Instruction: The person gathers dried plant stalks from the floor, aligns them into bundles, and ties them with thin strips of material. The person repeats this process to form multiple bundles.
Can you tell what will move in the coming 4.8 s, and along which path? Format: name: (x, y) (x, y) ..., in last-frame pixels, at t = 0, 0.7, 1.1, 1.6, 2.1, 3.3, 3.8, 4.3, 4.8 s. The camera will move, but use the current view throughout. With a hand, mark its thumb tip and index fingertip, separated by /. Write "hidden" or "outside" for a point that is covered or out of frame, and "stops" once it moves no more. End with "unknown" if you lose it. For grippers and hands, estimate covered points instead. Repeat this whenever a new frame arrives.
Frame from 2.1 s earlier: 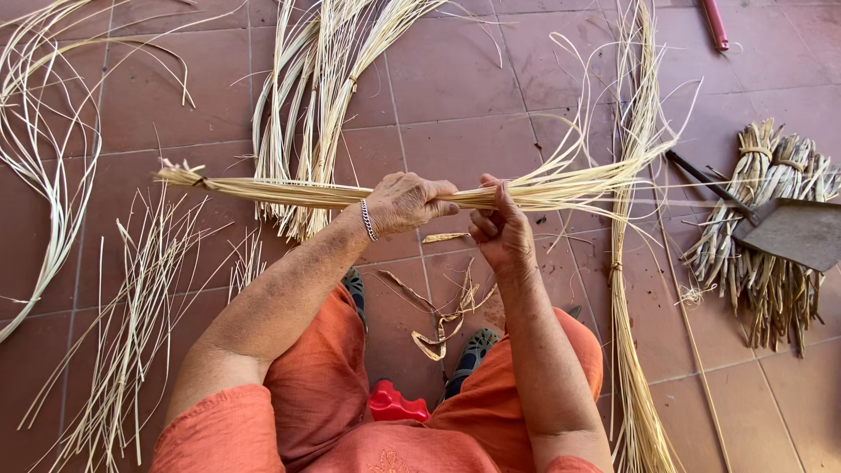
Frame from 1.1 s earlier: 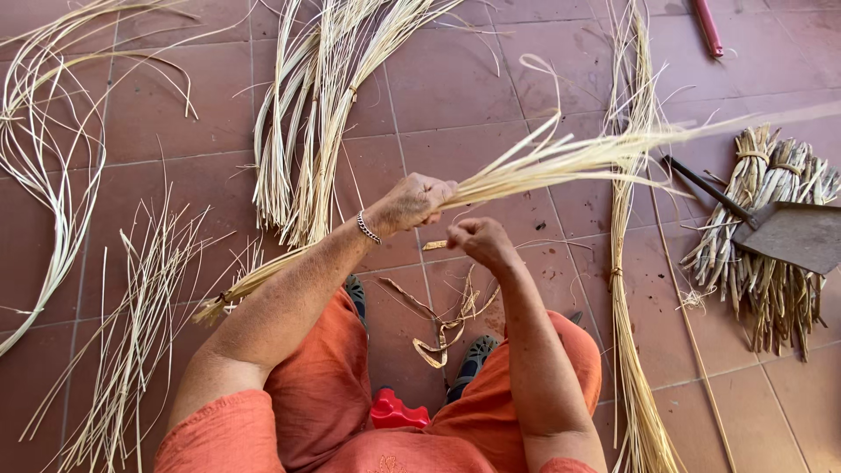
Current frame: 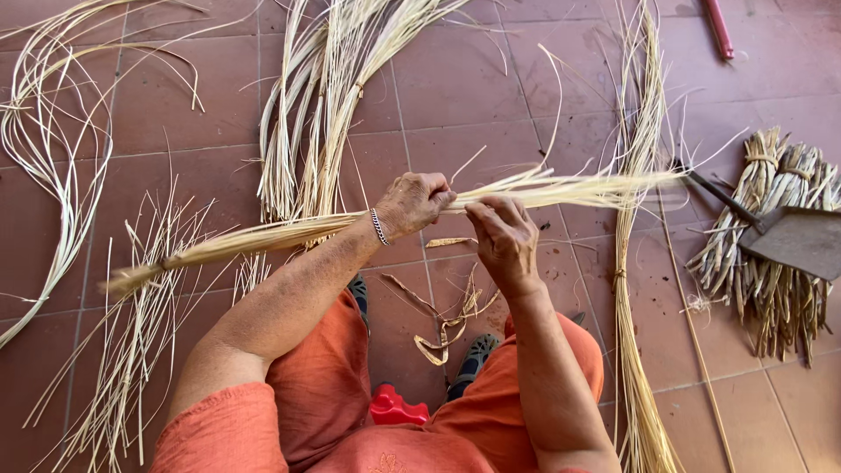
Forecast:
long tied bundle of pale dried stalks: (401, 214) (396, 221) (418, 228) (414, 199) (418, 205) (399, 198) (412, 202) (442, 215) (449, 216)
left hand: (452, 194)/(447, 202) (459, 224)/(459, 223) (460, 218)/(462, 221) (442, 177)/(436, 194) (446, 204)/(439, 199) (411, 181)/(408, 181) (429, 179)/(430, 175) (468, 189)/(456, 191) (467, 209)/(467, 181)
right hand: (471, 212)/(471, 204) (467, 209)/(468, 202) (485, 195)/(500, 182) (440, 225)/(446, 218) (455, 197)/(450, 202) (419, 188)/(405, 186) (443, 192)/(437, 186) (471, 203)/(477, 196) (471, 205)/(476, 198)

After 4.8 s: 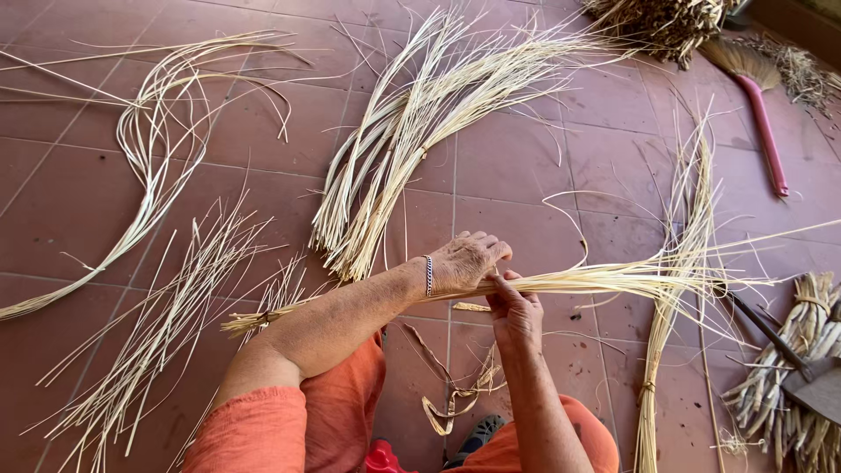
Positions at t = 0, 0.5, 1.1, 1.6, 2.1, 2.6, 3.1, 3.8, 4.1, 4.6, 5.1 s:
long tied bundle of pale dried stalks: (480, 285) (477, 287) (483, 285) (489, 281) (486, 279) (488, 279) (490, 279) (490, 279) (493, 280) (488, 283) (506, 267)
left hand: (498, 283)/(505, 256) (475, 274)/(478, 263) (481, 274)/(479, 267) (508, 261)/(504, 263) (488, 269)/(482, 264) (501, 264)/(497, 251) (509, 265)/(498, 265) (502, 282)/(502, 273) (516, 268)/(503, 264) (490, 280)/(479, 276) (387, 295)/(403, 243)
right hand: (503, 280)/(509, 274) (502, 279)/(508, 274) (506, 278)/(511, 271) (511, 274)/(514, 269) (512, 275)/(513, 268) (507, 275)/(501, 265) (509, 275)/(504, 267) (507, 275)/(504, 266) (503, 276)/(502, 266) (507, 275)/(507, 267) (564, 267)/(564, 265)

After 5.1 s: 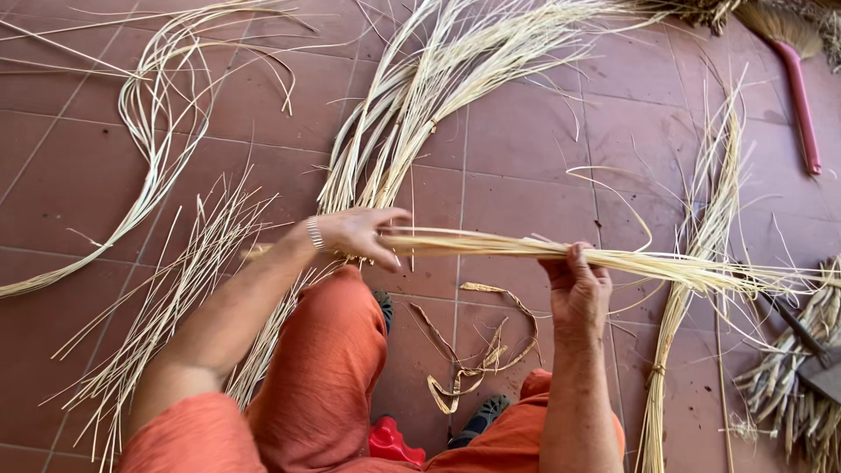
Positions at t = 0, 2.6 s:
long tied bundle of pale dried stalks: (515, 247) (396, 135)
left hand: (393, 273)/(409, 220) (357, 244)/(354, 254)
right hand: (576, 247)/(576, 245) (716, 26)/(714, 28)

